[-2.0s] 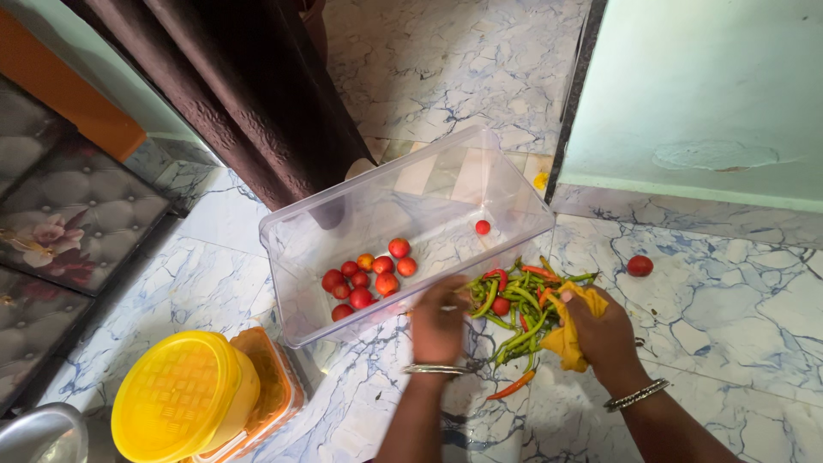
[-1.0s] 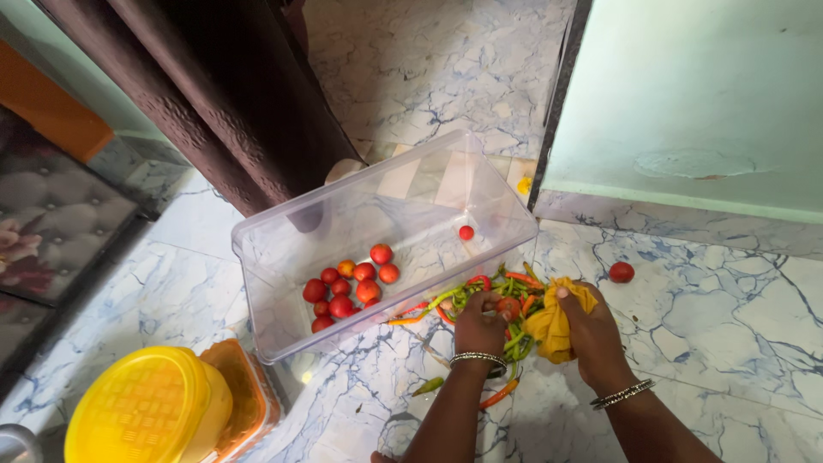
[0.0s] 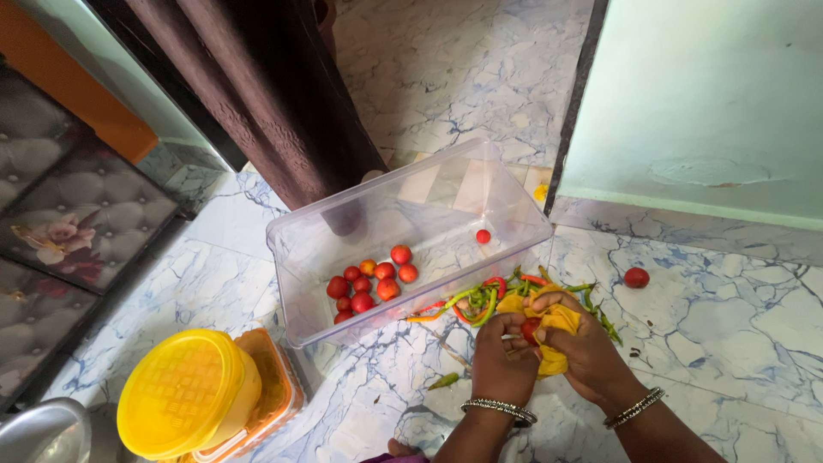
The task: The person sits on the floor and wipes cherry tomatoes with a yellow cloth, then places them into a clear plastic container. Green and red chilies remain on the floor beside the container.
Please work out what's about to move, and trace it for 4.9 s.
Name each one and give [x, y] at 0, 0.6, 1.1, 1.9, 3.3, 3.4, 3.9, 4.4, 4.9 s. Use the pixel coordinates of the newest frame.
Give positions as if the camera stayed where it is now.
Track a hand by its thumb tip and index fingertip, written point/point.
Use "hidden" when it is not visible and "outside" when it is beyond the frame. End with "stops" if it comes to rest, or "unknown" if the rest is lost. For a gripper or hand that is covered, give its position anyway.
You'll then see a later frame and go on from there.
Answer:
yellow cloth: [553, 334] [568, 338] [562, 333] [548, 333] [495, 261] [493, 264] [461, 287] [445, 290] [465, 218]
clear plastic container: [406, 242] [406, 242] [406, 242] [406, 242] [429, 266] [430, 267] [431, 271] [427, 266] [400, 240]
red tomato: [531, 331] [556, 334] [546, 329] [458, 280] [408, 279] stops
left hand: [532, 351]/[520, 322] [562, 363]/[545, 322] [539, 351]/[535, 316] [453, 294]/[447, 278] [475, 328]/[467, 311] [478, 331]/[465, 312] [485, 333]/[468, 311] [475, 321]/[464, 303] [446, 294]/[442, 278]
right hand: [543, 334]/[541, 311] [578, 297]/[564, 300] [574, 294]/[559, 293] [560, 304]/[558, 298] [486, 253]/[482, 233] [485, 260]/[483, 245] [450, 292]/[443, 270] [448, 291]/[437, 276] [478, 211]/[464, 191]

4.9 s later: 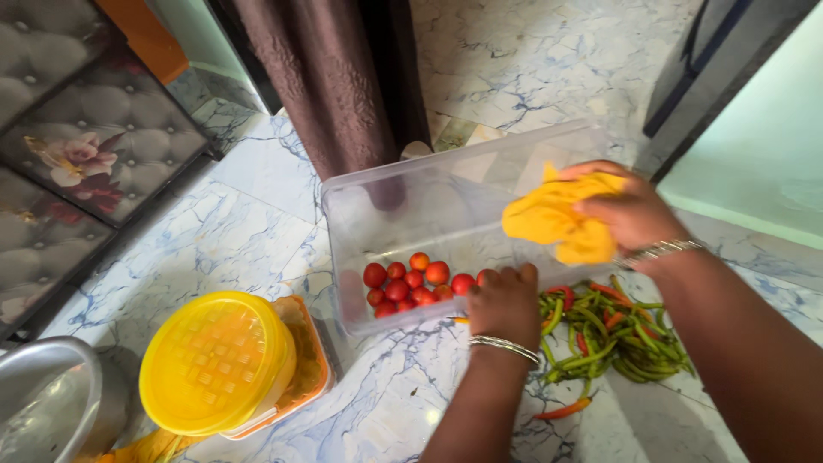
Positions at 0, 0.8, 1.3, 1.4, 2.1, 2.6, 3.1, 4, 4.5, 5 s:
yellow cloth: [563, 216] [658, 404] [638, 405] [636, 405] [698, 388] [700, 422] [651, 402] [672, 391] [655, 401] [655, 391]
clear plastic container: [469, 225] [484, 237] stops
piece of ginger: hidden hidden hidden hidden [550, 341] [590, 365] [608, 389] [642, 393] [588, 351] [414, 272]
left hand: [522, 301]/[519, 281] [526, 331]/[537, 295] [526, 341]/[525, 323] [533, 348]/[530, 319] [560, 356]/[541, 336] [588, 389]/[571, 356] [606, 387]/[605, 367] [621, 396]/[609, 376] [576, 354]/[569, 350] [510, 330]/[512, 312]
right hand: [584, 211]/[568, 182] [681, 393]/[668, 371] [641, 395]/[633, 373] [642, 397]/[635, 376] [774, 364]/[707, 352] [707, 407]/[708, 366] [646, 400]/[645, 371] [696, 384]/[677, 356] [697, 370]/[668, 363] [692, 357]/[669, 350]

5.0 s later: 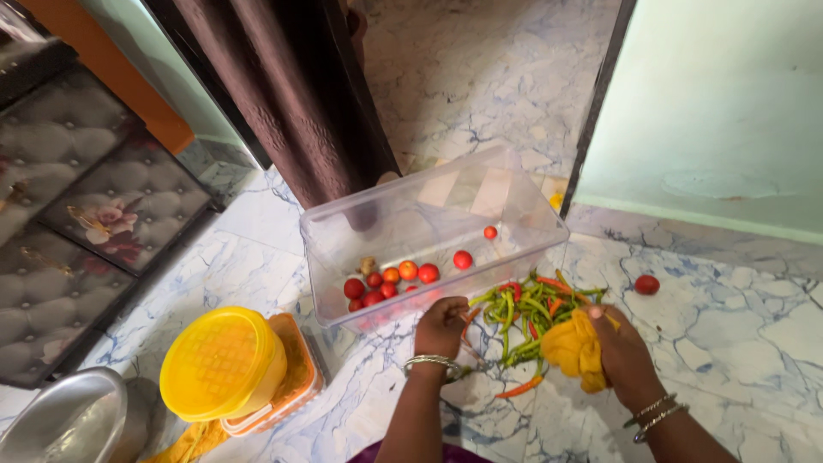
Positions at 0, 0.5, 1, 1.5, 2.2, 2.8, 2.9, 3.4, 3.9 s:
yellow cloth: [576, 347] [581, 340] [573, 360] [562, 347] [576, 334] [708, 304] [675, 307] [586, 338] [562, 350]
orange-red chili: [521, 388] [529, 385] [532, 335] hidden hidden [509, 256] [498, 245] stops
left hand: [461, 315]/[463, 302] [509, 393]/[505, 383] [523, 366]/[527, 361] [554, 376]/[560, 372] [555, 376]/[561, 377] [499, 294]/[499, 279] [503, 301]/[499, 280] [459, 369]/[455, 367] [544, 346]/[546, 343]
right hand: [594, 313]/[585, 315] [590, 326]/[589, 318] [578, 336]/[561, 327] [568, 332]/[556, 325] [585, 319]/[573, 315] [758, 293]/[729, 278] [721, 290]/[696, 281] [601, 313]/[589, 312] [562, 335]/[557, 319]

